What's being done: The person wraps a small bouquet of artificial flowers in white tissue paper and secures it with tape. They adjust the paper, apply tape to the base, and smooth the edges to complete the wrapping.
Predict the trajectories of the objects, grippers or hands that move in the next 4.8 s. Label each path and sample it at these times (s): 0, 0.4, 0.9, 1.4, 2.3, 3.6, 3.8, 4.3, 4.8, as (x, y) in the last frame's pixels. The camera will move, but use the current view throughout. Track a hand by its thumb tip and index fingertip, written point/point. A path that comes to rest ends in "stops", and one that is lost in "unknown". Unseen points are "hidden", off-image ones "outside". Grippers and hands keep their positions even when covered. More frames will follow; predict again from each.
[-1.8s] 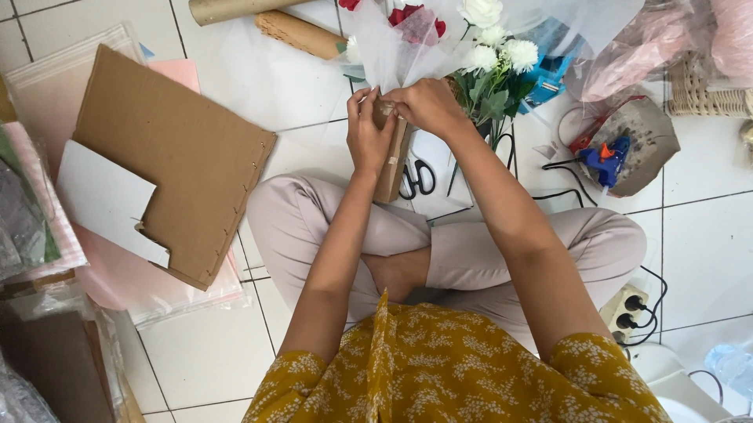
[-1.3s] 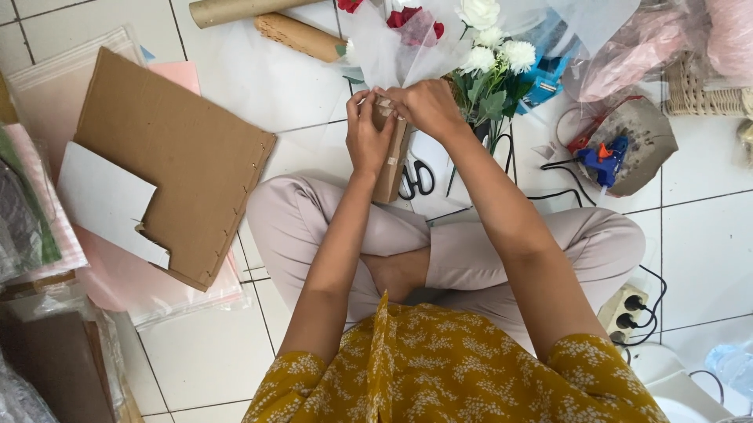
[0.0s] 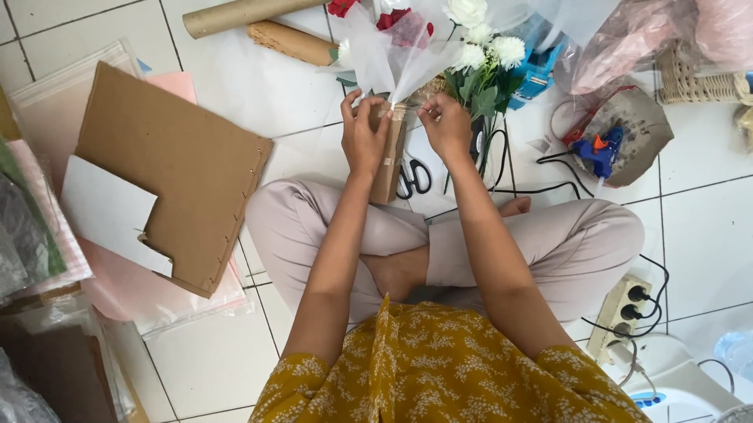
folded white tissue paper piece: hidden hidden hidden hidden hidden (282, 77) (334, 66) (340, 65) (354, 62)
strip of clear tape: (406, 108) (404, 109) (390, 108) (386, 106) (382, 109) hidden hidden hidden hidden
left hand: (389, 113)/(380, 105) (388, 113)/(385, 109) (374, 113)/(380, 106) (383, 119)/(376, 110) (368, 119)/(361, 107) (333, 111)/(328, 120) (353, 113)/(351, 108) (351, 108)/(349, 105) (366, 108)/(362, 111)
right hand: (421, 110)/(424, 110) (413, 113)/(413, 115) (402, 107)/(407, 110) (399, 109)/(408, 107) (385, 117)/(405, 102) (384, 129)/(384, 115) (376, 117)/(372, 104) (390, 109)/(407, 59) (395, 140)/(392, 123)

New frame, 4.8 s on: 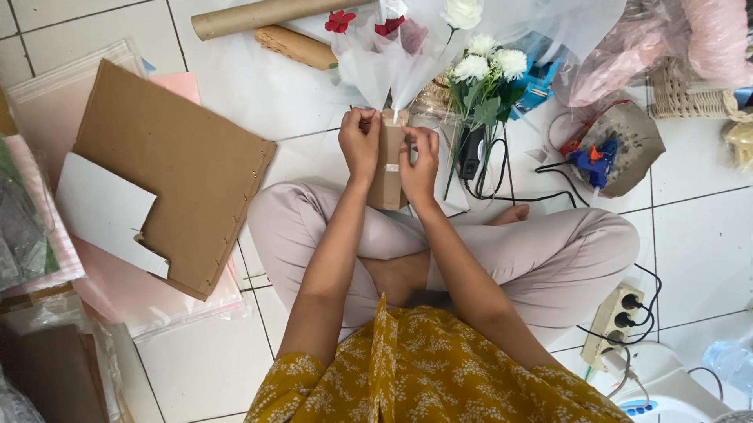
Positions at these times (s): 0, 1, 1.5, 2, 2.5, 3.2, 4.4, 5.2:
folded white tissue paper piece: (367, 68) (318, 59) (357, 64) (367, 61) (358, 64) (365, 61) stops
left hand: (377, 113)/(373, 116) (331, 106)/(331, 114) (366, 113)/(364, 110) (373, 113)/(370, 96) (372, 112)/(373, 103) (377, 111)/(376, 107) (384, 112)/(377, 120) (381, 113)/(375, 118)
right hand: (405, 145)/(404, 128) (386, 112)/(384, 83) (394, 141)/(386, 128) (375, 125)/(374, 97) (373, 86)/(371, 49) (554, 124)/(563, 105) (536, 112)/(538, 107) (532, 98)/(532, 103)

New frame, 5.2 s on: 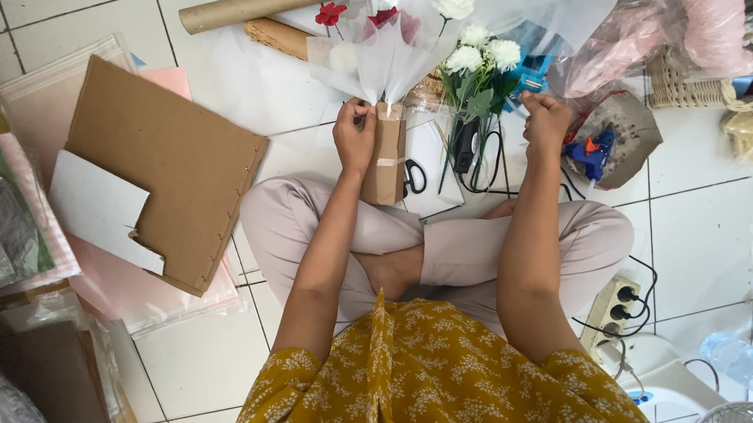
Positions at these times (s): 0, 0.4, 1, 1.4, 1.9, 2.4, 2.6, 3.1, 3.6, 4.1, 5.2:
strip of white double-sided tape: (521, 103) (514, 114) (427, 94) (458, 101) (450, 110) (450, 135) (461, 142) (447, 148) (432, 155) (382, 124) (384, 109)
left hand: (371, 108)/(366, 113) (373, 110)/(366, 116) (375, 112)/(371, 119) (375, 111)/(370, 119) (397, 118)/(390, 107) (442, 136)/(438, 153) (446, 144)/(441, 163) (496, 221)/(512, 206) (439, 157)/(437, 150) (359, 121)/(363, 122) (374, 108)/(349, 104)
right hand: (524, 92)/(524, 96) (511, 112)/(512, 107) (431, 107)/(422, 82) (470, 107)/(462, 94) (444, 126)/(440, 115) (457, 130)/(455, 123) (498, 117)/(495, 112) (570, 121)/(568, 107) (435, 167)/(430, 151) (408, 134)/(413, 131) (392, 108)/(392, 105)

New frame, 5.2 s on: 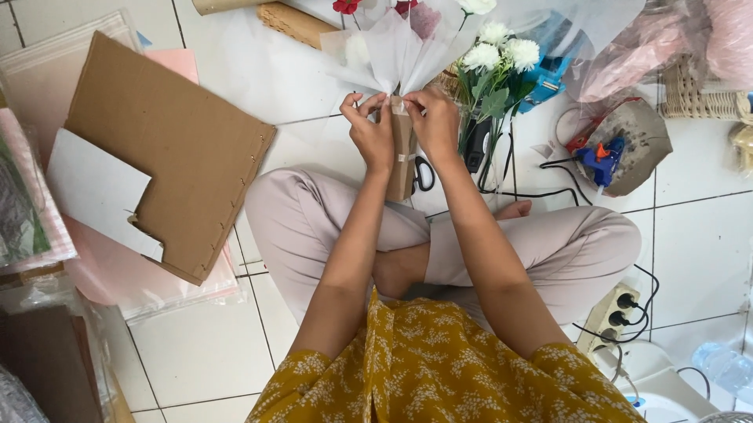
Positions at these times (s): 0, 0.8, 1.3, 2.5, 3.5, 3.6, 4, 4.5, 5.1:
folded white tissue paper piece: (373, 53) (375, 54) (374, 55) (375, 55) (417, 52) (419, 51) (423, 49) (382, 55) (383, 54)
left hand: (387, 102)/(362, 96) (388, 105)/(366, 98) (388, 107)/(364, 95) (368, 100)/(358, 100) (380, 100)/(374, 99) (379, 99)/(374, 99) (378, 106)/(372, 98) (386, 113)/(390, 101) (390, 110)/(399, 98)
right hand: (405, 103)/(405, 99) (405, 99)/(421, 81) (401, 126)/(390, 109) (401, 144)/(393, 105) (381, 144)/(399, 105) (382, 144)/(404, 100) (384, 143)/(400, 99) (399, 136)/(405, 106) (407, 125)/(403, 100)

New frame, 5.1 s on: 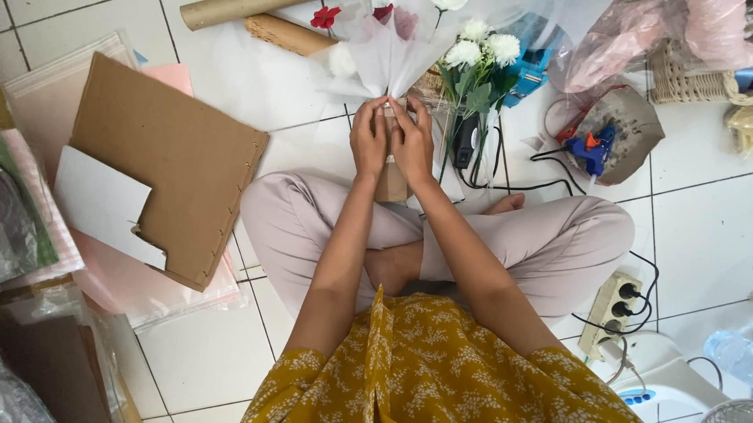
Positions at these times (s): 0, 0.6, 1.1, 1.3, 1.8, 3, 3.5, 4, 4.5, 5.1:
strip of clear tape: hidden hidden (531, 103) (532, 90) (532, 87) (396, 117) stops
left hand: (379, 110)/(387, 97) (381, 110)/(391, 98) (390, 113)/(392, 96) (390, 114)/(390, 96) (390, 113)/(391, 94) (374, 117)/(374, 124) (382, 112)/(361, 109) stops
right hand: (398, 123)/(391, 99) (559, 57)/(559, 49) (528, 105)/(541, 99) (533, 89)/(531, 95) (529, 89)/(533, 92) (416, 133)/(413, 113) (411, 116)/(404, 112) (403, 114)/(401, 109) (399, 114)/(412, 95) (397, 114)/(427, 97)

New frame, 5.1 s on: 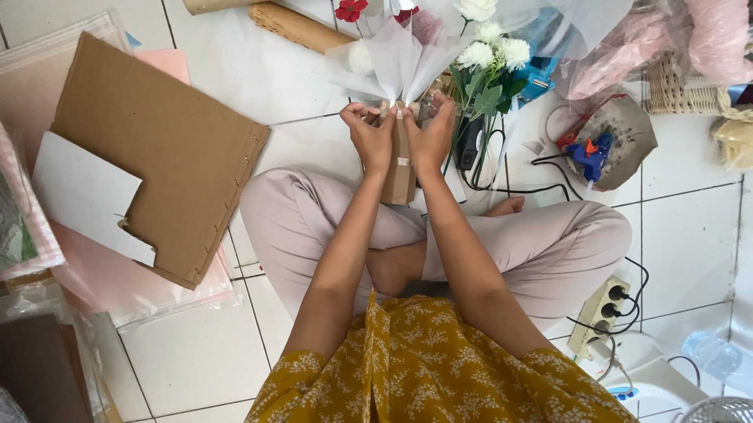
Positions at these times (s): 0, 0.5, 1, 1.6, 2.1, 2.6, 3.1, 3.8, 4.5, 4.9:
folded white tissue paper piece: (380, 59) (382, 59) (393, 62) (399, 62) (375, 64) (382, 64) (394, 53) stops
left hand: (393, 110)/(362, 106) (387, 107)/(361, 106) (375, 109)/(363, 108) (382, 107)/(378, 118) (392, 112)/(366, 109) (374, 111)/(375, 114) (389, 114)/(381, 114) (378, 127)/(361, 119) (532, 86)/(522, 86) (525, 85)/(521, 86)
right hand: (403, 112)/(435, 96) (418, 108)/(428, 102) (408, 123)/(413, 114) (401, 127)/(422, 111) (393, 137)/(412, 106) (400, 140)/(416, 111) (435, 127)/(451, 97) (520, 132)/(519, 136) (509, 183)/(524, 169) (506, 184)/(520, 168)

